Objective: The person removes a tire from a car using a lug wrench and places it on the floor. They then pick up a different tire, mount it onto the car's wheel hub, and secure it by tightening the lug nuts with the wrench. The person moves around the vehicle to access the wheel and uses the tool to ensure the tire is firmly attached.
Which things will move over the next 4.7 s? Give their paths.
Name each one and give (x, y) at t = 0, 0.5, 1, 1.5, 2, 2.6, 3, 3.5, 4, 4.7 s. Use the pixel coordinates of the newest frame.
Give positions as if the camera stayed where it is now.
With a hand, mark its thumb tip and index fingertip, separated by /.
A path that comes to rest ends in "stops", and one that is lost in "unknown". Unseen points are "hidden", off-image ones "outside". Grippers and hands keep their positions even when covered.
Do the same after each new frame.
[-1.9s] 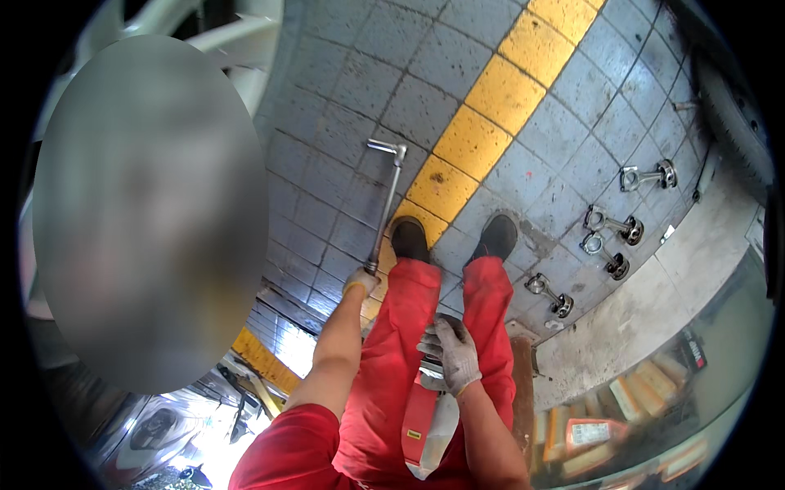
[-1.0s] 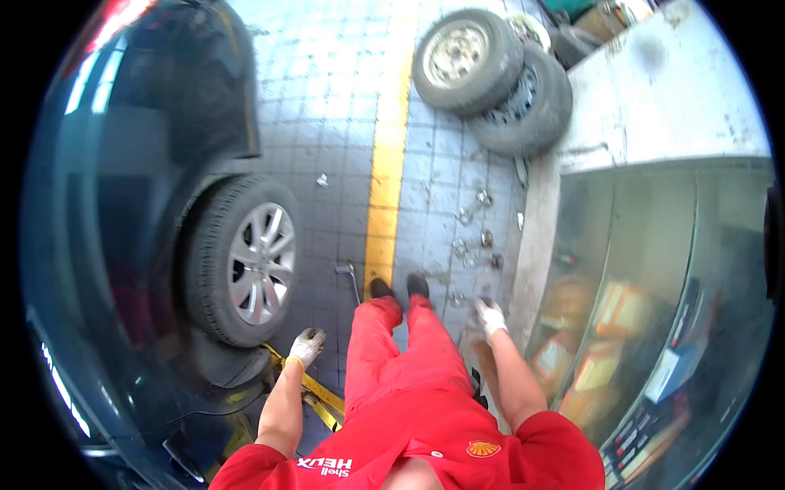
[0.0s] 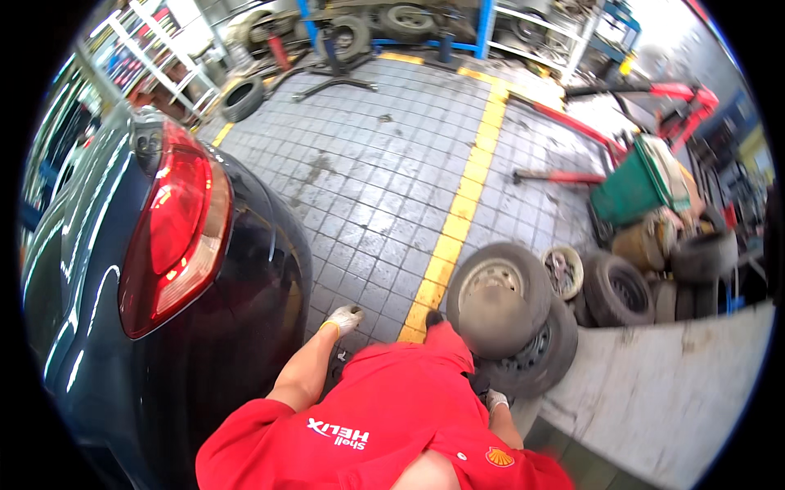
left hand: (364, 314)/(361, 313) (359, 224)/(356, 231) (305, 152)/(306, 162) (290, 162)/(295, 170) (230, 143)/(234, 152) (194, 154)/(198, 158) (178, 171)/(183, 172) (143, 189)/(148, 192) (142, 199)/(148, 201) (165, 233)/(171, 235)
right hand: (485, 389)/(483, 393) (469, 192)/(469, 196) (447, 174)/(450, 180) (319, 66)/(321, 70) (317, 87)/(320, 86) (222, 102)/(224, 104) (168, 129)/(170, 130) (177, 137)/(179, 137) (127, 181)/(128, 181) (141, 189)/(145, 188)

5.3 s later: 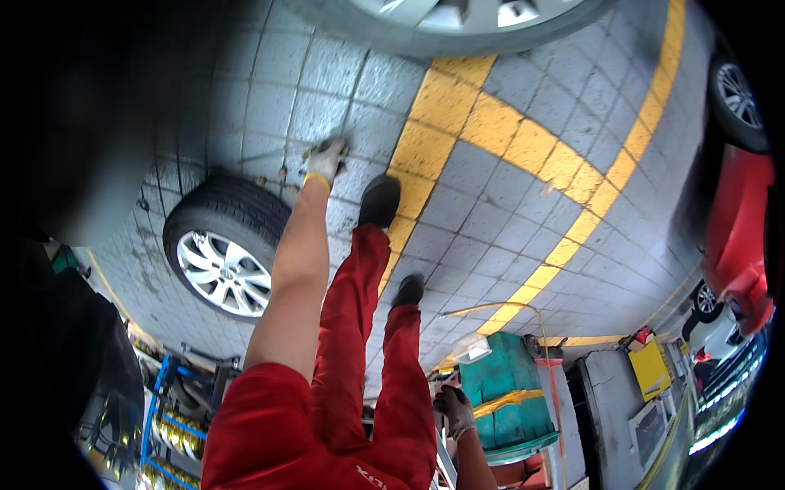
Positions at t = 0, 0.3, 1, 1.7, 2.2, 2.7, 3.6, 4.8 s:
long green-handled screwdriver: (298, 152) (294, 193) (375, 474) (231, 465) (190, 453) (195, 372) (101, 330) (31, 226)
left hand: (340, 138)/(342, 142) (324, 207)/(306, 198) (371, 480)/(363, 457) (282, 428)/(287, 424) (311, 441)/(317, 436) (283, 451)/(291, 448) (138, 380)/(142, 375) (42, 268)/(45, 265)
right hand: (447, 390)/(442, 389) (455, 372)/(451, 374) (362, 459)/(364, 433) (291, 418)/(300, 411) (204, 452)/(196, 444) (218, 374)/(220, 363) (114, 331)/(115, 324) (38, 230)/(40, 226)

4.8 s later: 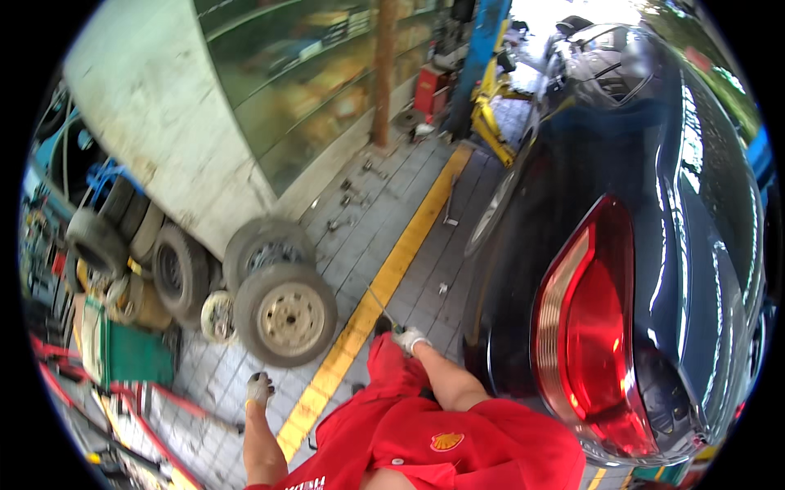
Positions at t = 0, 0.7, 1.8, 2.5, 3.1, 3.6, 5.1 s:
long green-handled screwdriver: (386, 311) (440, 204) (431, 228) (457, 212) (469, 223) (470, 228) (476, 229)
left hand: (264, 371)/(267, 372) (318, 243)/(316, 249) (430, 136)/(425, 138) (484, 186)/(494, 191) (499, 201)/(505, 205) (498, 204)/(506, 208) (503, 209)/(508, 211)
right hand: (392, 334)/(400, 335) (434, 232)/(442, 233) (414, 221)/(405, 232) (438, 201)/(431, 208) (450, 215)/(448, 221) (453, 221)/(450, 230) (461, 227)/(462, 233)

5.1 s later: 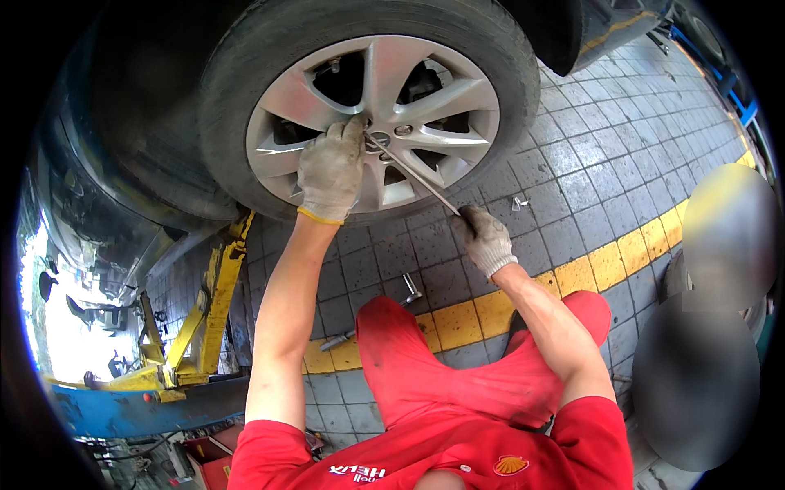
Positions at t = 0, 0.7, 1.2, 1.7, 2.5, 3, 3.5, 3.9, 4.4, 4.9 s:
long green-handled screwdriver: (432, 190) (432, 180) (456, 173) (469, 160) (455, 189) (429, 211) (427, 222) (420, 227) (411, 241) (412, 243)
left hand: (361, 137)/(359, 120) (361, 136)/(363, 120) (368, 137)/(375, 116) (384, 135)/(389, 122) (208, 277)/(204, 272) (232, 256)/(220, 247) (366, 183)/(345, 154) (366, 174)/(346, 152) (360, 170)/(346, 152) (358, 175)/(345, 150)
right hand: (457, 218)/(460, 212) (455, 206)/(455, 199) (470, 197)/(470, 190) (485, 202)/(484, 197) (477, 228)/(474, 222) (457, 242)/(459, 240) (438, 243)/(444, 253) (433, 255)/(437, 258) (421, 258)/(415, 262) (418, 258)/(415, 262)

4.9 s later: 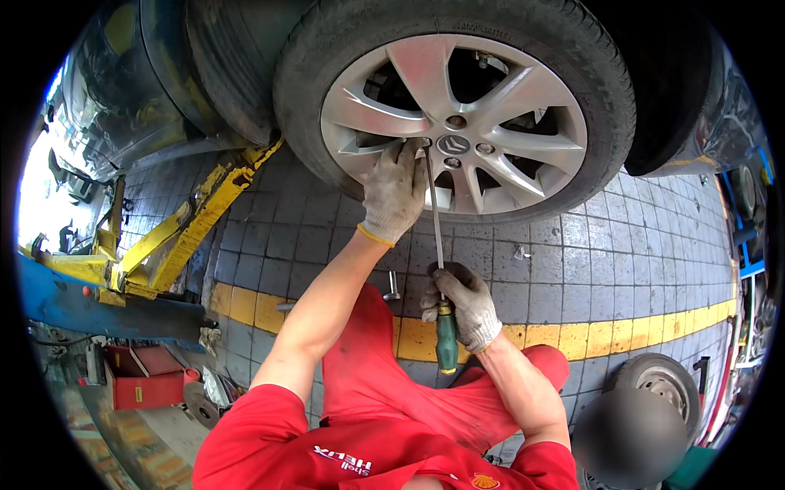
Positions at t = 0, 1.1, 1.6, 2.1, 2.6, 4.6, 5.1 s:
long green-handled screwdriver: (439, 255) (489, 223) (467, 206) (467, 209) (477, 214) (483, 252) (484, 251)
left hand: (416, 165)/(416, 135) (439, 169)/(435, 155) (432, 160)/(419, 138) (423, 161)/(423, 141) (439, 150)/(428, 141) (442, 182)/(444, 157) (495, 180)/(479, 145)
right hand: (440, 272)/(432, 273) (491, 244)/(490, 234) (482, 237)/(479, 231) (480, 235)/(479, 228) (483, 241)/(480, 235) (484, 275)/(475, 272) (483, 271)/(479, 270)

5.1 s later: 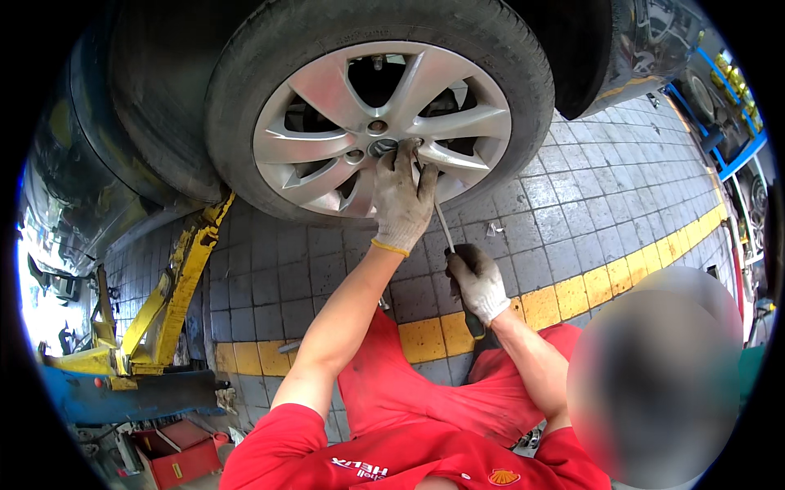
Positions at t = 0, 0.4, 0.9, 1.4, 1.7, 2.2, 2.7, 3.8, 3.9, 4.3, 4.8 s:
long green-handled screwdriver: (448, 239) (450, 223) (462, 221) (458, 213) (469, 193) (459, 200) (462, 195) stops
left hand: (434, 169)/(410, 141) (436, 171)/(414, 143) (432, 165)/(404, 150) (399, 156)/(402, 148) (398, 153)/(403, 149) (387, 156)/(400, 152) (388, 154)/(399, 153) (388, 154)/(399, 154) (388, 152)/(398, 153) (383, 142)/(394, 155) (405, 147)/(408, 148)
right hand: (452, 258)/(449, 258) (461, 249)/(461, 243) (469, 246)/(466, 244) (470, 241)/(468, 235) (491, 215)/(489, 206) (481, 220)/(478, 215) (485, 212)/(483, 208) (482, 207)/(479, 205) (482, 206)/(479, 205) (481, 205)/(480, 200) (476, 209)/(474, 218)

